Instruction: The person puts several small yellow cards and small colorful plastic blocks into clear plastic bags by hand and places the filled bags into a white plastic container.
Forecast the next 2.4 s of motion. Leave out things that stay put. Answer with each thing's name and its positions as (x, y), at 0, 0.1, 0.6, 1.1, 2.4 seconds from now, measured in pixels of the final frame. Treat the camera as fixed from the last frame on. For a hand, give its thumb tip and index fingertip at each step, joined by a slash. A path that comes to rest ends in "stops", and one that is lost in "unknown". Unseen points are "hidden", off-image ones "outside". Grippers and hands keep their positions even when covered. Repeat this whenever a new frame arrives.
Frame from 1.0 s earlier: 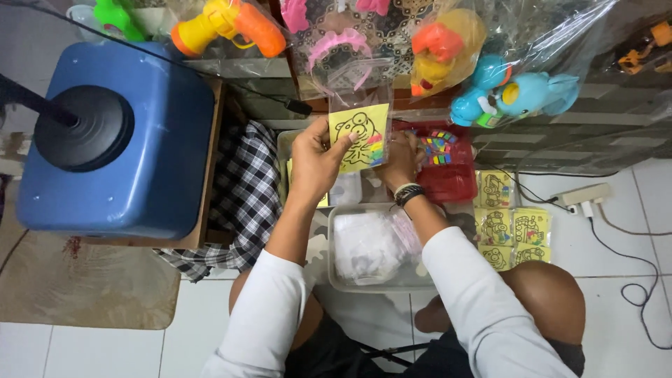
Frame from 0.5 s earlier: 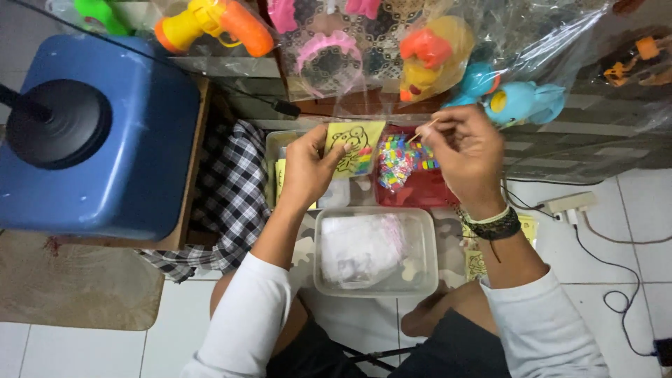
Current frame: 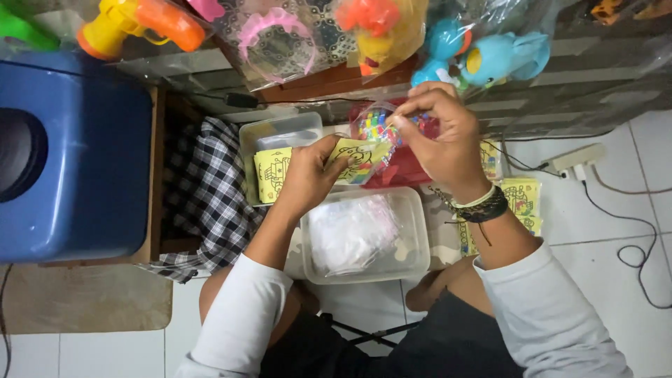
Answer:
left hand: (345, 162)/(343, 152) (350, 164)/(347, 155) (351, 161)/(338, 154) (355, 154)/(354, 135) (346, 153)/(350, 149)
right hand: (393, 119)/(400, 115) (388, 126)/(395, 119) (386, 122)/(381, 118) (374, 130)/(375, 136) (389, 117)/(373, 133)

